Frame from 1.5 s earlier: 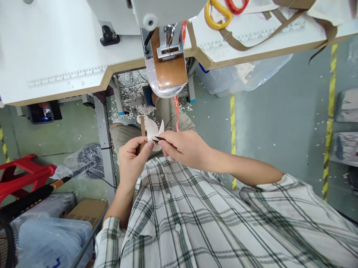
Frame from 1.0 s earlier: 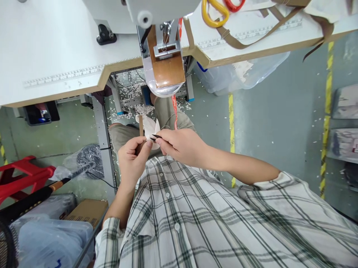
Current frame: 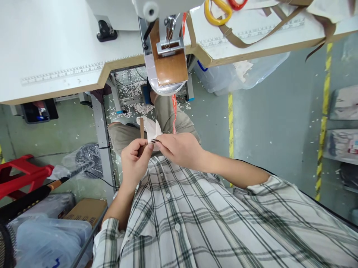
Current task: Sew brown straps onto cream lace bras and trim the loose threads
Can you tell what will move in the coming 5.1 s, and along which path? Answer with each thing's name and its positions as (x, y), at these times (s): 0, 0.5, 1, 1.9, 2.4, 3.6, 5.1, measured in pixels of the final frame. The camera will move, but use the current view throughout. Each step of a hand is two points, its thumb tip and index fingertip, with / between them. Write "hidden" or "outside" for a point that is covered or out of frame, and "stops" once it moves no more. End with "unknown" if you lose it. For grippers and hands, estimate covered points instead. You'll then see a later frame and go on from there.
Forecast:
cream lace bra with brown straps: (150, 130) (151, 131) (154, 132) (151, 134) (154, 133) (153, 133) (174, 130)
small black thread snips: (157, 141) (162, 146) (161, 149) (159, 149) (162, 141) (161, 142) hidden
left hand: (152, 144)/(152, 146) (152, 149)/(155, 147) (154, 152)/(156, 151) (156, 151)/(158, 152) (161, 148)/(158, 151) (156, 148)/(153, 150) (144, 139)/(169, 112)
right hand: (157, 143)/(159, 145) (159, 140)/(158, 152) (158, 147)/(162, 154) (161, 146)/(163, 146) (160, 146)/(162, 143) (158, 145)/(158, 141) (184, 107)/(178, 116)

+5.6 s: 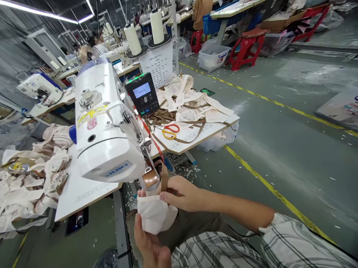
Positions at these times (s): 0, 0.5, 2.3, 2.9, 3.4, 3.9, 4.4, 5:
cream lace bra with brown straps: (156, 211) (146, 195) (152, 189) (153, 189) (150, 189) (149, 189) (159, 197) (178, 195)
right hand: (160, 199)/(162, 204) (155, 180)/(160, 178) (148, 162)/(147, 163) (157, 175)/(162, 173) (158, 187)/(163, 179) (158, 192)/(163, 181) (164, 190)/(162, 187) (182, 212)/(182, 214)

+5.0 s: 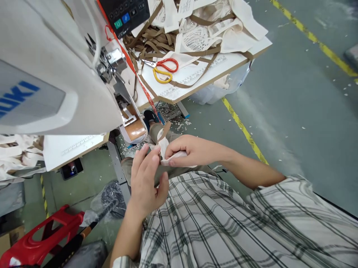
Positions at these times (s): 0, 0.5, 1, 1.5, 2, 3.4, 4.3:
cream lace bra with brown straps: (164, 147) (157, 159) (155, 162) (155, 161) (154, 160) (155, 167) (151, 162)
left hand: (162, 173)/(160, 156) (157, 175)/(163, 182) (156, 177)/(160, 185) (155, 177)/(160, 185) (154, 176)/(161, 177) (154, 174)/(160, 174) (156, 172)/(160, 175)
right hand: (167, 163)/(167, 164) (168, 167)/(171, 170) (165, 171)/(168, 173) (162, 179)/(159, 173) (161, 171)/(160, 171) (152, 167)/(153, 168) (154, 168)/(155, 168)

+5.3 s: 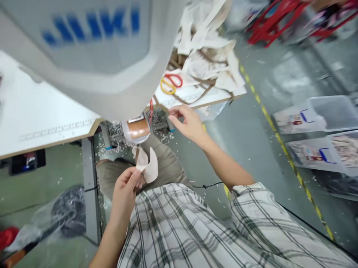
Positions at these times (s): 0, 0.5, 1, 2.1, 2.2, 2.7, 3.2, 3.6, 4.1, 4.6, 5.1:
cream lace bra with brown straps: (147, 165) (143, 162) (127, 170) (130, 180) (130, 180) (131, 180) (132, 183) (134, 182) (135, 180) (131, 174) (131, 170)
red and yellow handled scissors: (170, 83) (161, 81) (190, 92) (166, 168) (165, 169) (167, 168) (167, 170) (168, 171) (173, 169) (175, 170) (168, 174)
left hand: (140, 168)/(141, 177) (137, 167)/(139, 175) (119, 172)/(126, 177) (128, 178)/(131, 189) (128, 179)/(131, 189) (131, 179)/(129, 192) (133, 182)/(134, 191) (135, 182)/(136, 191) (135, 180)/(135, 189) (131, 179)/(134, 186) (134, 177)/(138, 183)
right hand: (170, 116)/(168, 112) (163, 80)/(166, 76) (183, 95)/(188, 83) (169, 172)/(159, 167) (170, 174)/(159, 170) (173, 166)/(158, 168) (173, 167)/(156, 175) (174, 168)/(155, 178) (179, 167)/(163, 172) (175, 176)/(166, 166) (168, 180)/(159, 169)

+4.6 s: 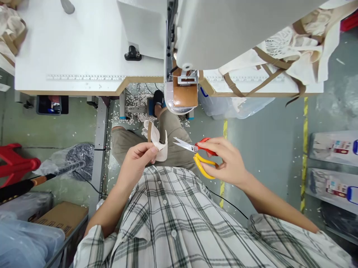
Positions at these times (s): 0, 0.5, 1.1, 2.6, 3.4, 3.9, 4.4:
cream lace bra with brown straps: (157, 143) (157, 140) (157, 137) (194, 134) (179, 129) (180, 128) hidden
cream lace bra with brown straps: hidden hidden hidden hidden outside hidden (283, 101)
red and yellow handled scissors: (200, 153) (190, 155) (186, 154) (238, 52) stops
left hand: (156, 148)/(156, 156) (160, 147)/(161, 154) (160, 148)/(163, 153) (181, 136)/(177, 125) (172, 136)/(172, 126) (176, 135)/(176, 125) (218, 148)/(224, 138)
right hand: (200, 159)/(196, 146) (192, 161)/(188, 147) (187, 159)/(182, 147) (212, 123)/(203, 126) outside unknown

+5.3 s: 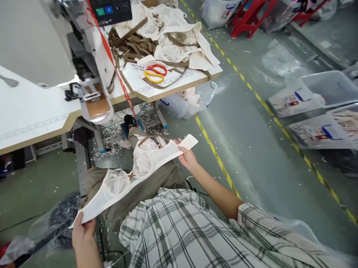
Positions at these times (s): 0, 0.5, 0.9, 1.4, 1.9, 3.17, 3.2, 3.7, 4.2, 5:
cream lace bra with brown straps: (133, 173) (132, 170) (125, 171) (122, 175) (124, 172) (126, 169) (125, 168) (117, 169) (112, 175) (118, 168)
red and yellow handled scissors: (152, 72) (152, 72) (152, 72) (152, 72) (152, 72) (152, 72) (152, 72) (150, 77) (150, 107) (151, 168)
left hand: (85, 208)/(79, 211) (125, 176)/(134, 177) (131, 169)/(138, 174) (127, 171)/(136, 173) (130, 171)/(138, 172) (136, 170)/(136, 182) (134, 170)/(134, 182) (115, 170)/(119, 170) (114, 171)/(118, 171) (122, 170)/(125, 170)
right hand: (179, 147)/(179, 141) (163, 166)/(158, 167) (152, 181)/(146, 181) (163, 160)/(158, 154) (143, 161)/(144, 163) (139, 169)/(136, 167) (139, 162)/(135, 159) (146, 71)/(159, 76) unknown

